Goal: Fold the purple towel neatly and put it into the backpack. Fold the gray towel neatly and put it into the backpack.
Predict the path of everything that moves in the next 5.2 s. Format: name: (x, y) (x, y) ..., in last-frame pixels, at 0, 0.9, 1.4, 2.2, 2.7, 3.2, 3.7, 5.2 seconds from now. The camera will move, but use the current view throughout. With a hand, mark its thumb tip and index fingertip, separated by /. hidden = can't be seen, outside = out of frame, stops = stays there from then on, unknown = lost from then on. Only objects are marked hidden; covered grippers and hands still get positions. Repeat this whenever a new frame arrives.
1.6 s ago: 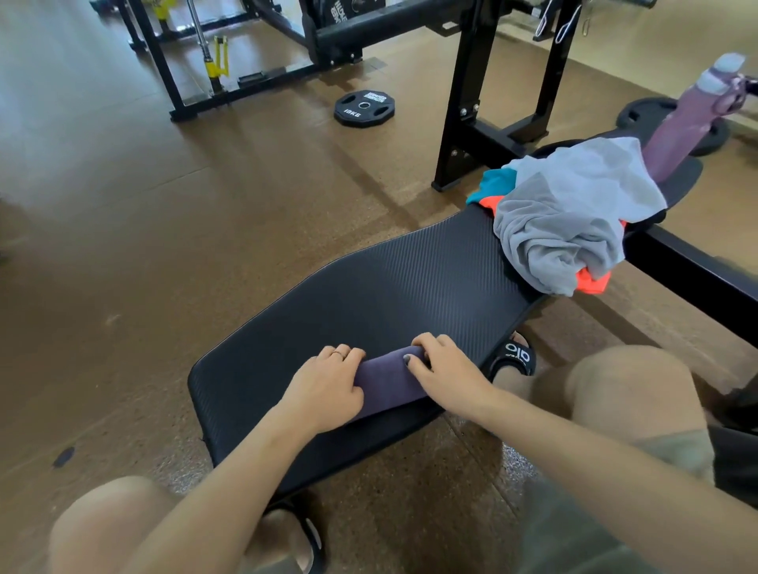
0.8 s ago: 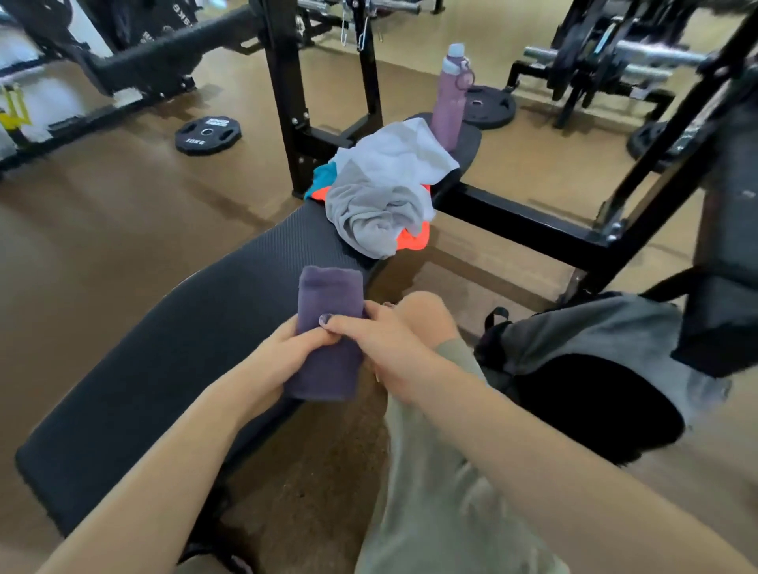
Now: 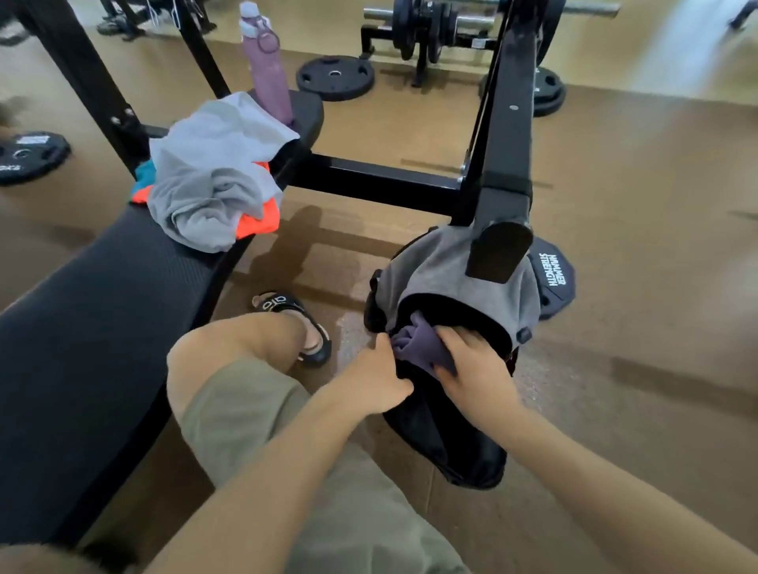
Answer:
gray towel: (207, 207) (207, 207) (207, 207) (185, 208) (135, 282) (88, 345) (132, 375) (107, 367)
left hand: (407, 380)/(391, 346) (383, 370)/(378, 360) (264, 279)/(267, 272) (185, 268)/(146, 229) (77, 272)/(96, 268) outside/(57, 327) outside outside
right hand: (441, 376)/(435, 334) (421, 382)/(407, 356) (307, 297)/(299, 280) (161, 249)/(165, 240) (146, 284)/(144, 259) (35, 344)/(38, 356) (135, 251)/(142, 269) (115, 241)/(83, 234)

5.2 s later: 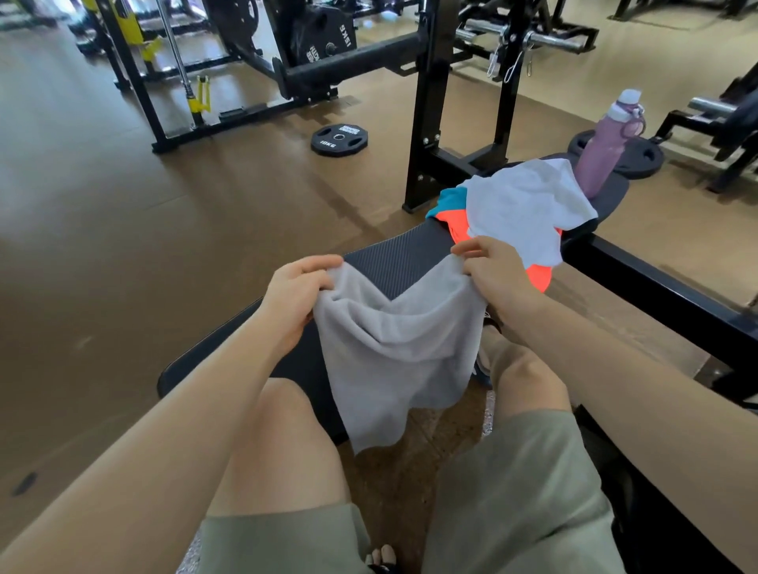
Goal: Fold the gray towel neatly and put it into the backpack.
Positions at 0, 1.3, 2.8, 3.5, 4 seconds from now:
gray towel: (397, 349) (397, 326) (405, 358) (425, 310) (462, 324)
left hand: (325, 287)/(342, 261) (332, 270)/(330, 277) (393, 297)/(395, 284) (357, 296)/(347, 295) (376, 327)/(368, 334)
right hand: (471, 269)/(450, 252) (502, 212)/(506, 215) (425, 245)/(430, 255) (530, 191)/(538, 196) (509, 192)/(523, 201)

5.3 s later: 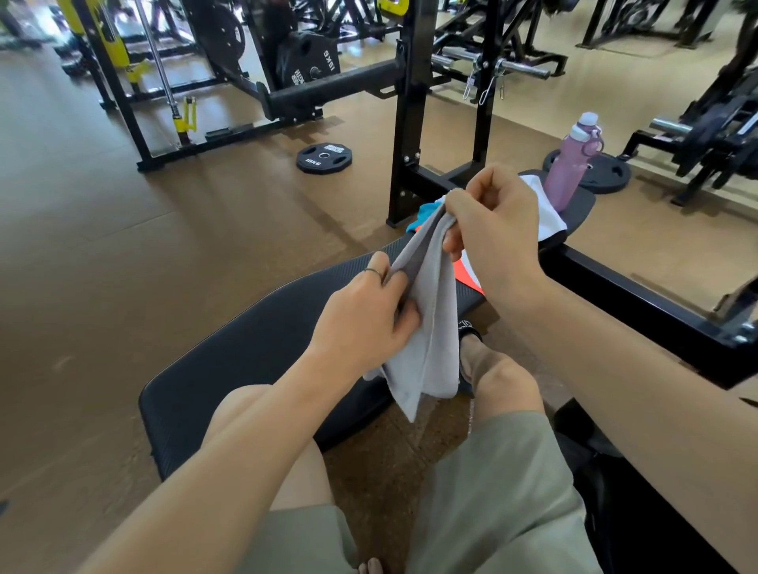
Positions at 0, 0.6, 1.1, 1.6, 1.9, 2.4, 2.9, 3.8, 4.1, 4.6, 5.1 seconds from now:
gray towel: (426, 320) (427, 323) (419, 311) (420, 334) (412, 322) (407, 316) (378, 339) (405, 359) (404, 360) (415, 368) (410, 368)
left hand: (410, 297)/(397, 294) (379, 325)/(383, 297) (456, 315)/(417, 299) (407, 277)/(396, 288) (387, 289)/(384, 310) (358, 318)/(349, 337) (387, 283)/(364, 295) (364, 309)/(369, 298) (361, 294)/(381, 298) (386, 300)/(392, 307) (382, 304)/(376, 316)
right hand: (455, 201)/(468, 205) (460, 205)/(469, 209) (425, 216)/(436, 222) (415, 220)/(422, 225) (431, 217)/(438, 221) (510, 200)/(522, 204) (444, 297)/(431, 262) (431, 287)/(419, 300) (419, 301)/(413, 314) (414, 309)/(414, 315) (406, 303)/(420, 312)

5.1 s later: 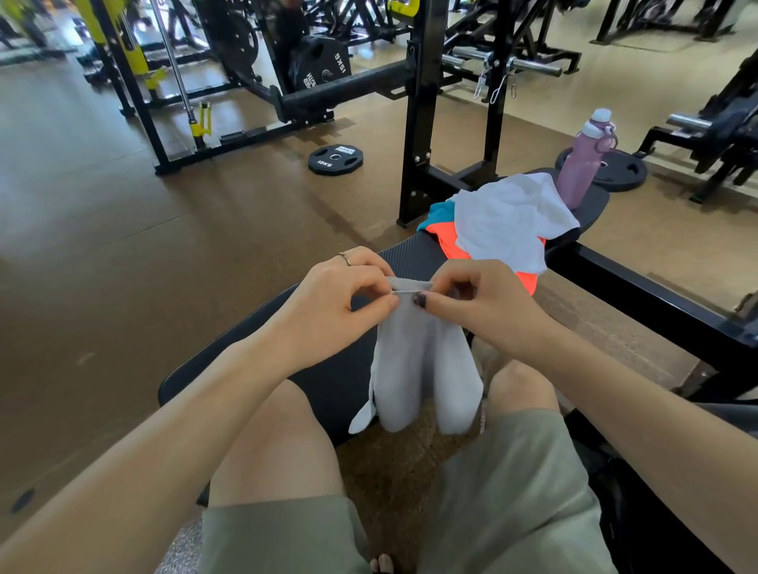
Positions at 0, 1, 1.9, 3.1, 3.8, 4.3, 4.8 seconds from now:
gray towel: (420, 361) (412, 371) (418, 372) (447, 354) (415, 341) (407, 325) (396, 311)
left hand: (393, 298)/(387, 310) (393, 295)/(381, 286) (407, 309)/(404, 305) (383, 382)/(368, 391) (325, 324)/(305, 341) (326, 351)/(315, 353) (304, 305)/(279, 319)
right hand: (417, 298)/(430, 306) (421, 299)/(417, 294) (435, 287)/(424, 287) (501, 231)/(495, 227) (486, 230)/(483, 228) (477, 218)/(471, 216) (480, 209)/(475, 207)

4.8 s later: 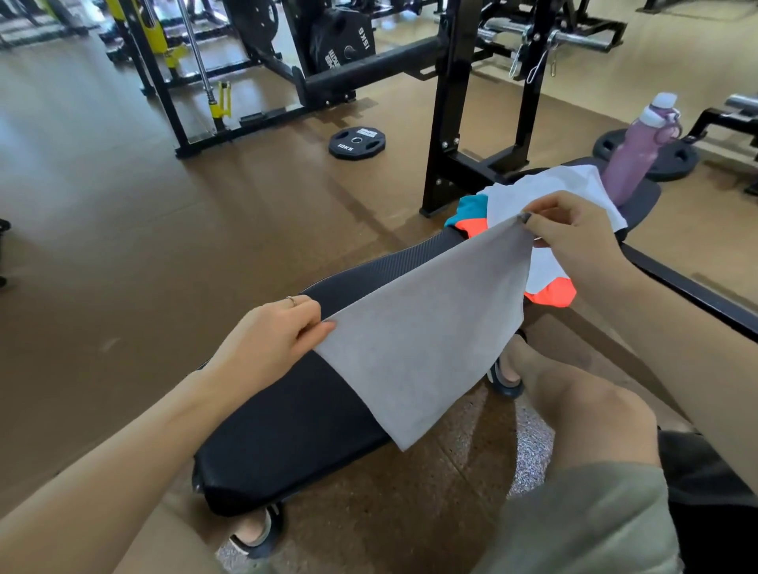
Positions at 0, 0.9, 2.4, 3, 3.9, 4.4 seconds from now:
gray towel: (429, 329) (422, 326) (358, 346) stops
left hand: (329, 319)/(301, 334) (316, 325)/(295, 332) (297, 424)/(294, 430) (324, 441)/(317, 427) (378, 405)/(373, 399) (370, 429)/(367, 420)
right hand: (527, 216)/(522, 213) (521, 211)/(512, 205) (454, 376)/(453, 372) (455, 385)/(444, 368) (414, 420)/(400, 401) (419, 417)/(408, 409)

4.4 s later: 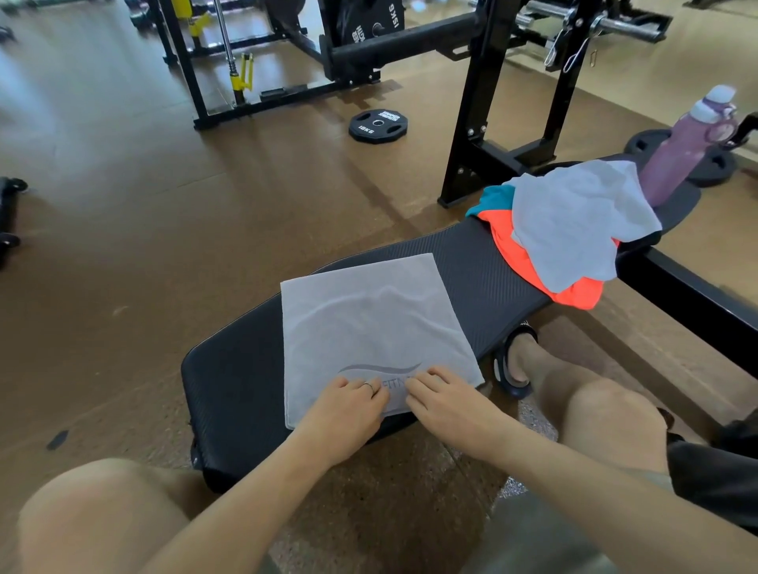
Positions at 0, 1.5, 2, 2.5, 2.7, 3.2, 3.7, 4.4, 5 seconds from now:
gray towel: (373, 335) (374, 337) (379, 338) (375, 339) (376, 340) (372, 341) (374, 344) (332, 352) (333, 354)
left hand: (375, 418)/(373, 410) (437, 398)/(439, 380) (443, 400)/(436, 385) (433, 405)/(435, 395) (421, 421)/(428, 409) (445, 417)/(474, 372) (458, 409)/(472, 377) (317, 420)/(313, 411) (294, 396)/(284, 408)
right hand: (428, 411)/(416, 401) (474, 377)/(471, 379) (470, 389)/(476, 393) (467, 394)/(482, 384) (470, 397)/(481, 383) (442, 280)/(449, 270) (433, 260)/(435, 257) (319, 252)/(321, 253) (307, 279)/(302, 276)

